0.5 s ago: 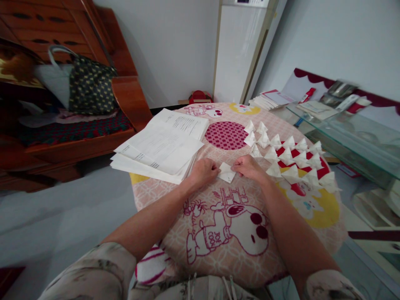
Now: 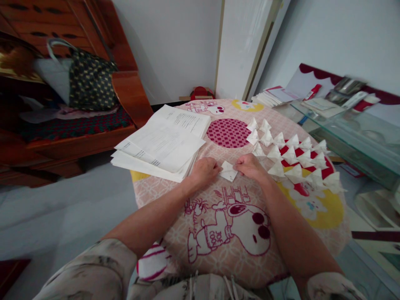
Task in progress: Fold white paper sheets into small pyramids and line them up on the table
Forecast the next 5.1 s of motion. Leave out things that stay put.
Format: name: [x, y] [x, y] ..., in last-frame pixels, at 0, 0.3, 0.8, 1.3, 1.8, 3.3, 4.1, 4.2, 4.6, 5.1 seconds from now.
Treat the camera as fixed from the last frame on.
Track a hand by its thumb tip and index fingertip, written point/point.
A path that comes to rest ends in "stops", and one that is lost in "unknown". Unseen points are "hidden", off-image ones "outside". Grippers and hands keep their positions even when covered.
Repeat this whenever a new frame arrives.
small folded white paper: [229, 172] [229, 171] [228, 171] [229, 172] [230, 172] [230, 171] [237, 169] [238, 171] [239, 172] [233, 173]
left hand: [219, 168]/[215, 172] [218, 168]/[215, 172] [219, 168]/[219, 168] [222, 169]/[231, 174] [220, 172]/[230, 174] [223, 169]/[227, 154] [232, 163]/[228, 171] [233, 169]/[227, 175] [233, 173]/[230, 176] [233, 172]/[231, 174]
right hand: [235, 167]/[238, 172] [236, 167]/[238, 172] [236, 167]/[237, 173] [235, 167]/[238, 172] [236, 166]/[239, 169] [232, 170]/[236, 169] [237, 161]/[239, 164] [237, 162]/[240, 166] [235, 164]/[239, 168] [229, 162]/[233, 166]

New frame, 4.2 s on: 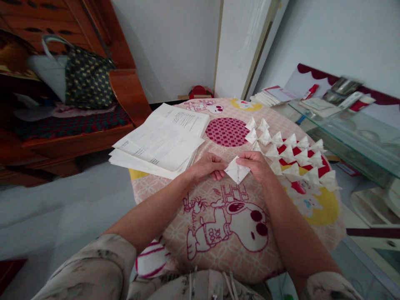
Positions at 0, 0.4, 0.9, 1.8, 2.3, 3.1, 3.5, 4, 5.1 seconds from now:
small folded white paper: [237, 170] [237, 171] [231, 172] [231, 171] [234, 170] [230, 167] [231, 164] [227, 165] [231, 171]
left hand: [231, 168]/[226, 173] [231, 172]/[228, 175] [232, 170]/[230, 173] [228, 172]/[229, 162] [227, 170]/[229, 160] [228, 166]/[221, 170] [230, 164]/[224, 167] [227, 159]/[223, 163] [228, 175]/[225, 176]
right hand: [236, 161]/[238, 165] [233, 163]/[237, 166] [228, 161]/[232, 165] [228, 162]/[233, 166] [232, 160]/[236, 165] [229, 167]/[230, 171] [230, 163]/[231, 168] [231, 162]/[234, 164] [238, 171]/[232, 171]

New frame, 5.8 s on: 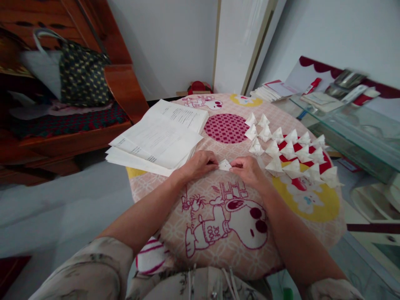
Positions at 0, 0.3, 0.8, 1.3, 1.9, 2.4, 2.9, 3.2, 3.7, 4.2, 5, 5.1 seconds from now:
left hand: [217, 167]/[216, 169] [217, 164]/[214, 167] [215, 165]/[213, 167] [213, 165]/[213, 167] [219, 170]/[228, 175] [221, 171]/[229, 174] [219, 169]/[228, 173] [222, 165]/[226, 159] [221, 168]/[221, 169] [226, 175]/[221, 176] stops
right hand: [231, 170]/[228, 172] [231, 167]/[229, 167] [231, 167]/[229, 165] [231, 167]/[228, 165] [231, 167]/[229, 164] [234, 168]/[233, 167] [234, 166]/[236, 168] [232, 167]/[233, 167] [232, 168]/[232, 170] [229, 175]/[232, 180] [230, 176]/[234, 181] [232, 175]/[235, 180]

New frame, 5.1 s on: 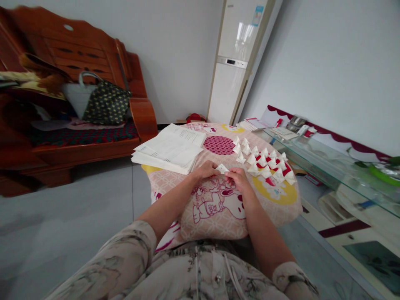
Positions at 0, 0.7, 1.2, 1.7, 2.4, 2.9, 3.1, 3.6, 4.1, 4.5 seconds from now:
small folded white paper: [222, 168] [230, 166] [225, 167] [222, 165] [222, 166] [222, 167] [222, 168] [221, 170] stops
left hand: [218, 174]/[215, 176] [213, 164]/[210, 167] [222, 168]/[214, 173] [220, 160]/[219, 164] [220, 163]/[218, 164] [220, 164]/[218, 163] [219, 166]/[218, 164] [218, 166]/[220, 164] [223, 166]/[222, 169] [225, 172]/[224, 173]
right hand: [225, 174]/[227, 178] [233, 170]/[234, 174] [227, 172]/[230, 177] [225, 171]/[225, 174] [225, 173]/[223, 167] [225, 171]/[223, 166] [228, 167]/[226, 167] [228, 171]/[227, 168] [227, 171]/[227, 171] [227, 171]/[225, 168]

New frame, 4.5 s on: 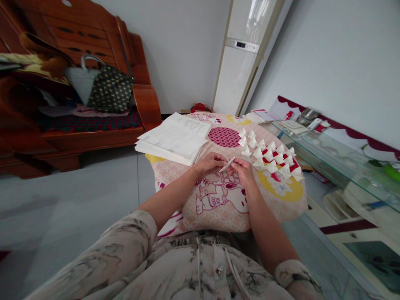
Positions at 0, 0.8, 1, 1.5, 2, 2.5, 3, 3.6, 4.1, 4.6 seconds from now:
small folded white paper: [227, 164] [229, 162] [229, 160] [228, 160] [226, 161] [226, 162] [223, 163] [222, 162] [220, 168] [219, 164]
left hand: [229, 164]/[228, 166] [227, 166]/[228, 165] [226, 165]/[227, 164] [224, 161]/[227, 161] [222, 161]/[227, 160] [227, 156]/[226, 156] [224, 157]/[223, 154] [223, 156]/[223, 154] [226, 162]/[221, 165] [225, 158]/[219, 163]
right hand: [231, 164]/[229, 160] [229, 163]/[228, 161] [227, 163]/[227, 158] [229, 163]/[226, 163] [229, 163]/[224, 159] [233, 163]/[227, 159] [228, 160]/[226, 161] [223, 165]/[224, 169] [221, 168]/[224, 173] [223, 165]/[221, 171]

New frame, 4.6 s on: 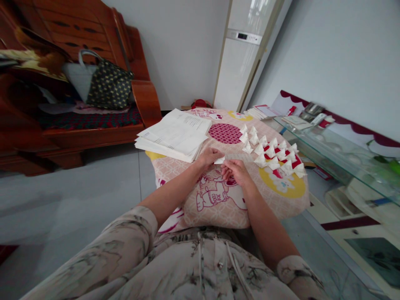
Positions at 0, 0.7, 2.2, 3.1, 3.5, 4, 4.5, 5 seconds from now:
small folded white paper: [220, 161] [224, 158] [228, 154] [226, 155] [225, 158] [224, 159] [222, 162] [223, 163]
left hand: [226, 155]/[219, 159] [229, 152]/[226, 159] [225, 145]/[223, 153] [226, 156]/[227, 150] [226, 149]/[224, 157] [226, 154]/[220, 159] [227, 155]/[222, 161] [227, 157]/[224, 159]
right hand: [224, 161]/[222, 168] [228, 160]/[227, 165] [230, 158]/[231, 166] [226, 159]/[227, 163] [227, 160]/[228, 167] [226, 162]/[228, 169] stops

